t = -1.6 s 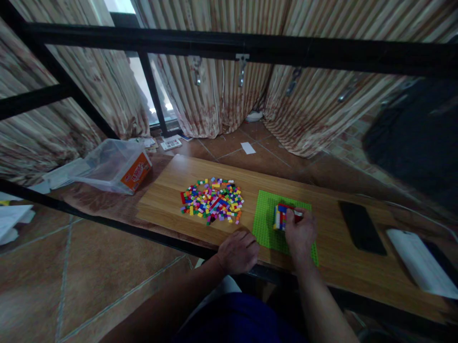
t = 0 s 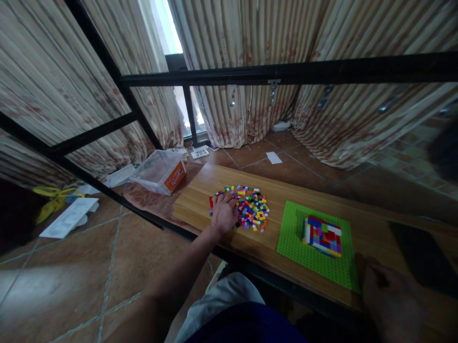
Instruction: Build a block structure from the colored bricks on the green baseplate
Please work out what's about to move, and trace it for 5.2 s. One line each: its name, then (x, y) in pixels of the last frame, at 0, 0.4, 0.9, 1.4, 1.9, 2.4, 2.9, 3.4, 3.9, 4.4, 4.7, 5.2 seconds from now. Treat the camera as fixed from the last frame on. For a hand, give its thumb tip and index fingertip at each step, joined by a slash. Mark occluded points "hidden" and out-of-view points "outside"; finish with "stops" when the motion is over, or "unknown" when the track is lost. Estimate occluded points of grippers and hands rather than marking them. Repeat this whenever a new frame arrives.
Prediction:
left hand: (236, 206)/(240, 203) (234, 203)/(238, 199) (237, 202)/(241, 198) (237, 200)/(240, 200) (240, 201)/(239, 202) (239, 194)/(238, 195) (243, 193)/(239, 197) (242, 199)/(242, 199) (243, 202)/(241, 198) (243, 201)/(240, 200) (243, 199)/(242, 198) (242, 197)/(241, 195)

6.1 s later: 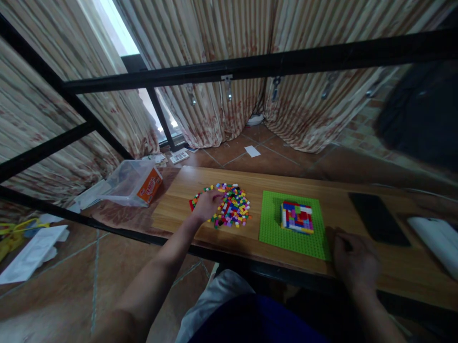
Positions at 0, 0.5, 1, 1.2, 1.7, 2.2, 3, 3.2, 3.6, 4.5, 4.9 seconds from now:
small pink-purple brick: (224, 194) (274, 209) (287, 213) (289, 213) (289, 213) (289, 211) (292, 213) stops
left hand: (223, 201)/(226, 200) (276, 210)/(279, 210) (291, 214)/(291, 213) (291, 216)/(293, 215) (292, 214)/(296, 215) (292, 215)/(293, 219) (292, 217)/(295, 219) (294, 224)/(299, 217) (244, 236)/(248, 232) (226, 226)/(228, 219) (225, 217)/(229, 213)

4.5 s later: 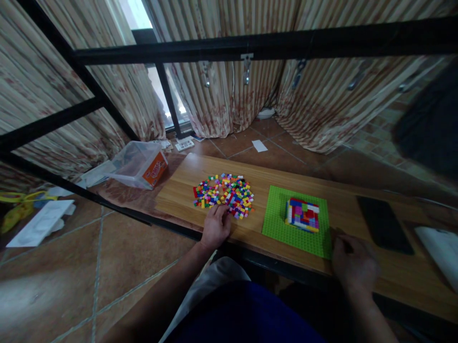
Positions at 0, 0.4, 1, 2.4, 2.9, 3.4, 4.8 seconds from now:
small yellow-green brick: hidden hidden hidden hidden (216, 183) (219, 184) (228, 185)
left hand: (228, 215)/(231, 208) (228, 206)/(232, 204) (231, 195)/(229, 187) (213, 190)/(211, 190) (221, 185)/(218, 193) (223, 189)/(225, 190) (231, 185)/(229, 194)

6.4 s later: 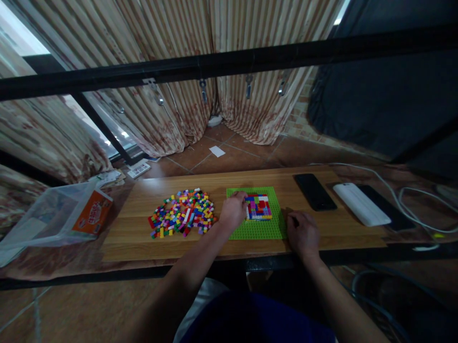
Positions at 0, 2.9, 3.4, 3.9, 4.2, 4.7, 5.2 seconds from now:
long red brick: (151, 222) hidden (154, 221) (151, 218) (158, 215) (173, 206) (185, 204)
left hand: (245, 204)/(249, 199) (156, 223)/(160, 221) (152, 230)/(158, 222) (156, 222)/(153, 217) (163, 216)/(163, 217) (178, 209)/(178, 215) (188, 205)/(193, 207)

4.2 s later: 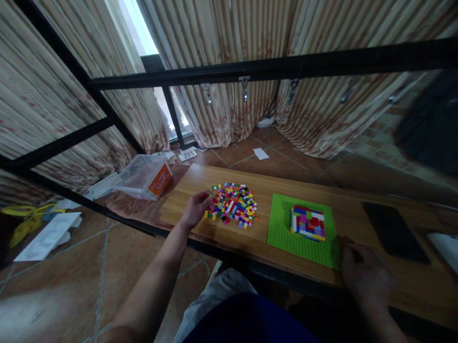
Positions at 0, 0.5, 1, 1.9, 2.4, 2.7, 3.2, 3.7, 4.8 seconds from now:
long red brick: (210, 195) (223, 193) (233, 193) (296, 211) stops
left hand: (216, 198)/(213, 199) (227, 196)/(226, 201) (237, 195)/(240, 199) (298, 218)/(298, 219) (298, 218)/(294, 220) (293, 217)/(297, 219) (295, 217)/(294, 216) (293, 217)/(295, 219) (299, 211)/(292, 219)

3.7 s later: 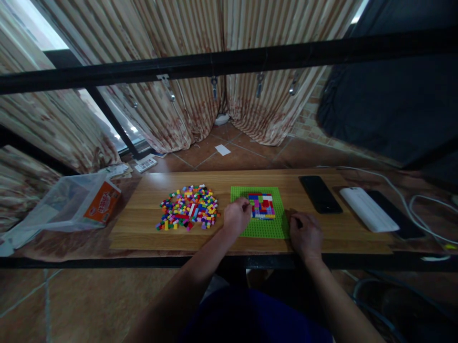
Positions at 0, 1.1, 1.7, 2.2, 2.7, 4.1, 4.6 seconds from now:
red brick: hidden hidden hidden hidden (161, 214) (261, 197) (262, 198)
left hand: (249, 206)/(251, 207) (252, 199)/(249, 208) (251, 200)/(249, 210) (229, 244)/(233, 247) (167, 218)/(169, 215) (259, 205)/(267, 193) (260, 206)/(264, 201)

